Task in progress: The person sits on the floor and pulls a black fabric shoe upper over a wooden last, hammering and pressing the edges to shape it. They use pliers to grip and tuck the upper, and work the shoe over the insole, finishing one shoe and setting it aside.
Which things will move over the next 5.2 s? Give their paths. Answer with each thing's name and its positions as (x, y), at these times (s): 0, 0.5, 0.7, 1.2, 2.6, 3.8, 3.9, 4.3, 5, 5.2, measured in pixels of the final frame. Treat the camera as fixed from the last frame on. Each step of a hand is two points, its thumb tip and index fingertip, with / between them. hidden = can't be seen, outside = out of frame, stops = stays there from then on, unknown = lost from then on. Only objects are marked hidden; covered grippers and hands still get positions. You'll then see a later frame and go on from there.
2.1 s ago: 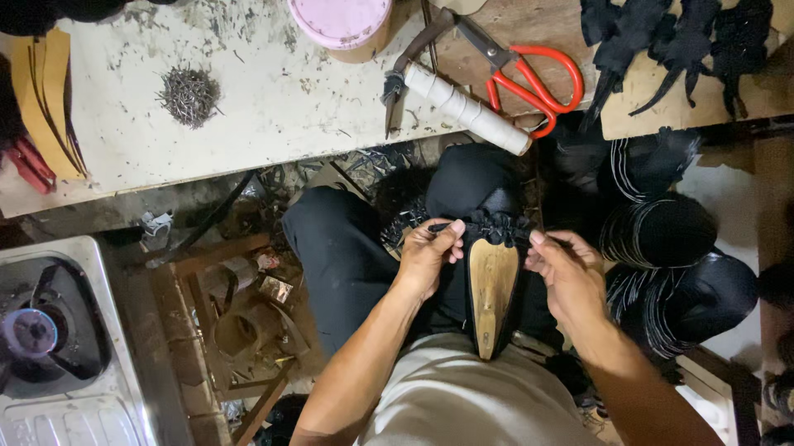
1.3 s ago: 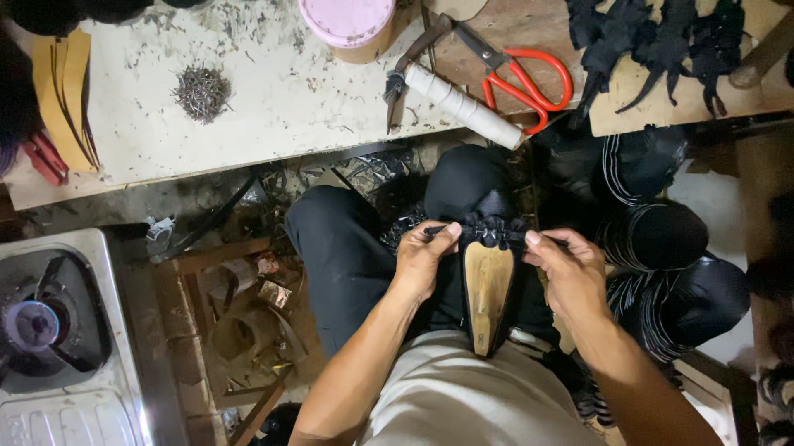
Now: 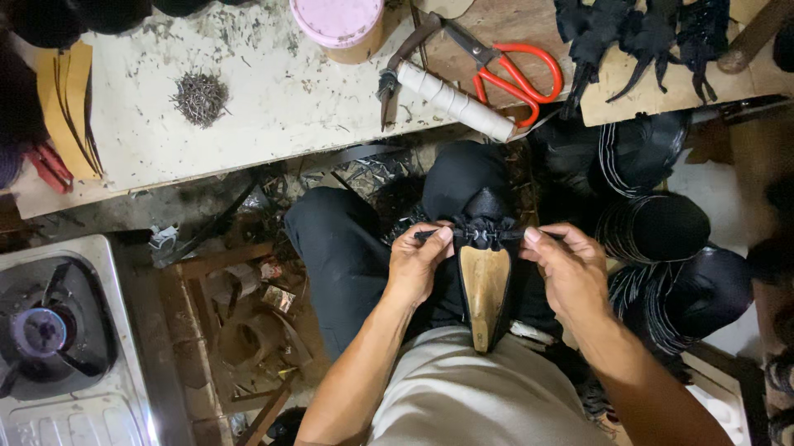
black shoe on wooden last: (484, 269) (533, 260) (556, 264) (603, 290) (567, 382) (429, 290) (427, 291) (418, 281) (453, 289) (445, 308)
hammer with white wrapped handle: (438, 94) (438, 94) (438, 94) (438, 94) (438, 94) (461, 149) (460, 146) (580, 338) outside (558, 329)
left hand: (444, 232)/(445, 230) (489, 220)/(490, 218) (507, 223)/(508, 222) (563, 241)/(569, 246) (541, 333)/(542, 332) (485, 314)/(449, 248) (483, 312)/(448, 251) (473, 291)/(442, 230) (507, 321)/(468, 235) (502, 330)/(462, 243)
right hand: (534, 236)/(536, 233) (585, 226)/(589, 221) (605, 229)/(605, 224) (635, 291)/(625, 281) (597, 305)/(593, 303) (473, 180)/(475, 142) (473, 174)/(470, 135) (539, 336)/(527, 305) (635, 422)/(604, 385) (557, 356)/(544, 323)

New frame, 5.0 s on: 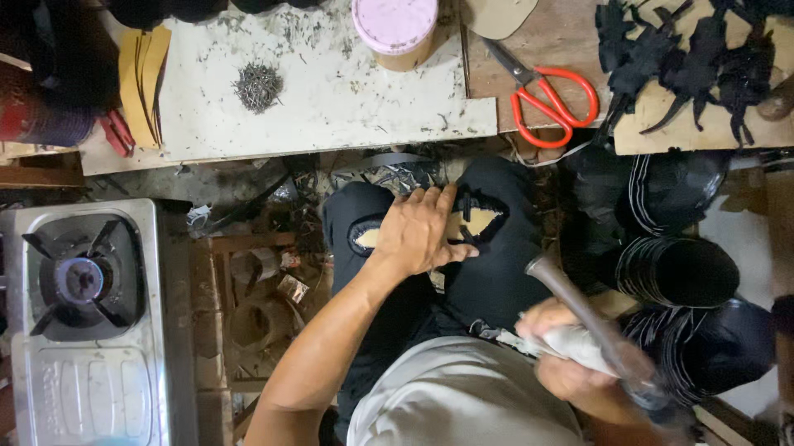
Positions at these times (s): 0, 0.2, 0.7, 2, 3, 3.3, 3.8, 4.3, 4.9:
black shoe on wooden last: (428, 225) (419, 238) (411, 235) (332, 207) (332, 207) (332, 207) (332, 207) (335, 207) (356, 209)
hammer with white wrapped handle: (595, 347) (511, 270) (500, 272) (474, 216) (410, 201) (412, 212) (452, 228) (500, 182) (450, 180)
tan strip: (153, 83) (153, 83) (153, 83) (75, 24) (433, 184) (432, 200) (449, 216) (470, 212) (427, 212)
tan strip: hidden hidden hidden (54, 18) (415, 180) (422, 181) (103, 31) (135, 62) (135, 62)
left hand: (470, 259)/(447, 185) (464, 263)/(440, 188) (417, 227)/(399, 177) (8, 47)/(13, 39) (339, 233)/(348, 227) (358, 235)/(359, 232) (72, 94)/(40, 81) (316, 234)/(306, 196) (321, 218)/(314, 182)
right hand: (553, 328)/(535, 302) (506, 288)/(502, 267) (490, 284)/(494, 293) (458, 226)/(467, 204) (379, 233)/(395, 203) (384, 242)/(398, 213) (426, 249)/(436, 232) (472, 203)/(487, 177) (429, 202)/(437, 185)

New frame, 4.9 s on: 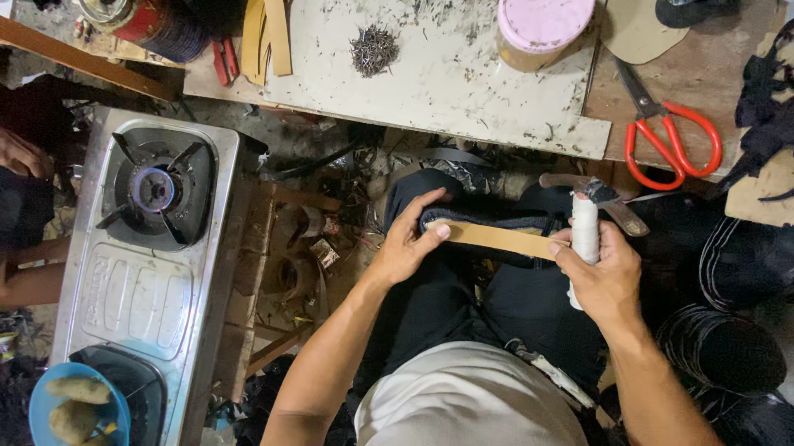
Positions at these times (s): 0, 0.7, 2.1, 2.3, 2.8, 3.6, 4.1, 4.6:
black shoe on wooden last: (490, 233) (489, 208) (520, 234) (514, 237) (515, 240) (491, 233) (516, 239) (524, 245)
hammer with white wrapped handle: (586, 229) (582, 213) (651, 365) (605, 285) (620, 321) (500, 267) (597, 296) (694, 365)
tan strip: (494, 238) (489, 216) (516, 235) (511, 238) (513, 241) (488, 237) (514, 239) (525, 245)
left hand: (445, 229)/(442, 192) (452, 208)/(443, 172) (474, 223)/(466, 200) (473, 224)/(465, 201) (472, 230)/(462, 206) (416, 211)/(434, 191) (477, 222)/(467, 200) (482, 229)/(473, 211)
right hand: (556, 245)/(567, 230) (549, 221)/(563, 205) (611, 326)/(617, 318) (596, 309)/(612, 295) (595, 313)/(606, 301) (483, 278)/(491, 266) (586, 310)/(603, 299) (681, 356)/(700, 341)

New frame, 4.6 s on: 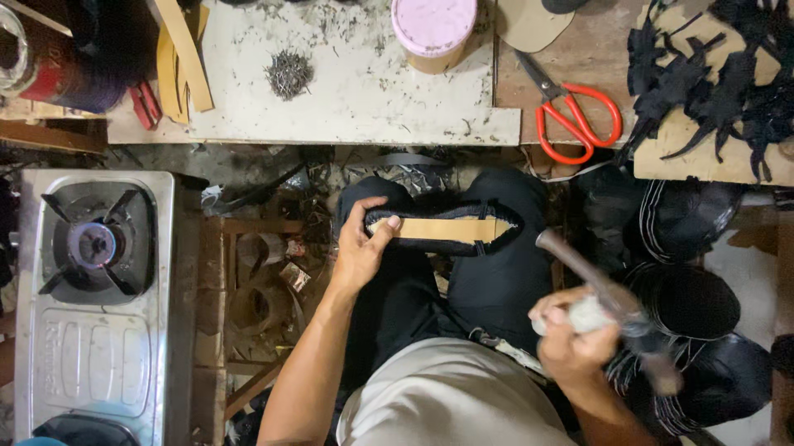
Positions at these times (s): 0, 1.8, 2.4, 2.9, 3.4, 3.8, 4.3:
black shoe on wooden last: (442, 229) (370, 171) outside outside outside stops
hammer with white wrapped handle: (598, 312) (506, 86) stops
wooden last with insole: hidden hidden hidden outside outside outside (155, 145)
left hand: (394, 221)/(386, 205) (333, 254)/(312, 204) outside outside outside outside (171, 193)/(156, 181)
right hand: (561, 306)/(579, 288) (480, 144)/(489, 126) (505, 226)/(503, 209) (490, 220)/(485, 205) (488, 205)/(483, 192) (476, 216)/(471, 200) (450, 223)/(449, 210)

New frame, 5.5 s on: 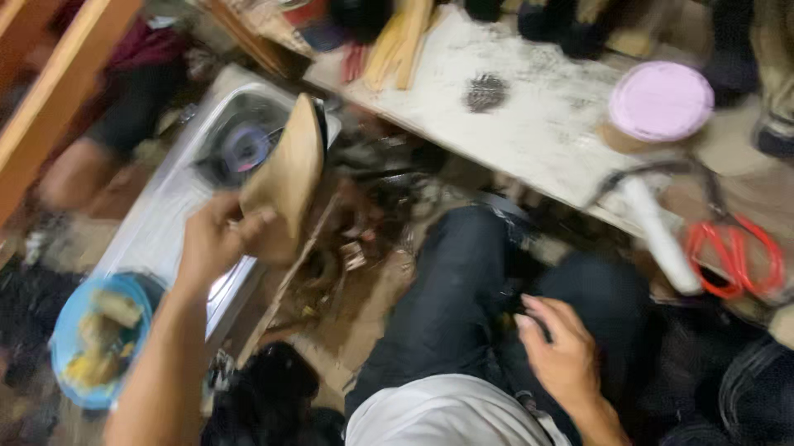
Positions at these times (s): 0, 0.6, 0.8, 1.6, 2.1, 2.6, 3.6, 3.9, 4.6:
wooden last with insole: (285, 180) (510, 316) (508, 315) (509, 320) (508, 313) (510, 311) (501, 375) stops
black fabric shoe upper: hidden outside outside outside outside outside (593, 304) (577, 325) (621, 268)
left hand: (269, 219)/(257, 211) (459, 278)/(457, 255) (458, 272)/(452, 262) (485, 275)/(476, 265) (480, 267)/(471, 258) (483, 262)/(475, 249) (538, 289)/(556, 266) (530, 260)/(548, 256) (589, 390)/(616, 353)
right hand: (523, 322)/(529, 302) (562, 413)/(557, 327) (574, 397)/(579, 337) outside outside outside outside/(656, 433) (639, 415)/(649, 400) (610, 396)/(614, 360)

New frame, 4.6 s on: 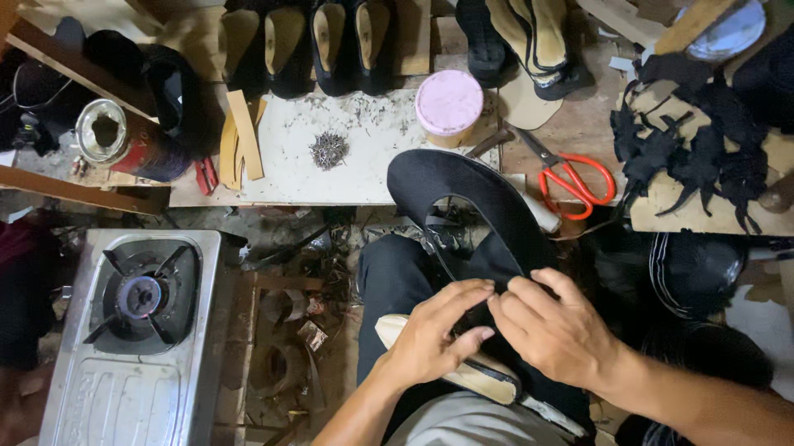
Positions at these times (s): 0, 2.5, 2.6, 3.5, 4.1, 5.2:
black fabric shoe upper: (471, 221) outside outside outside (526, 199) (650, 132)
black fabric shoe upper: outside outside outside (734, 123) (469, 173) (432, 178)
right hand: (507, 330)/(494, 298) outside outside outside (559, 286)/(564, 271) (642, 251)/(664, 247)

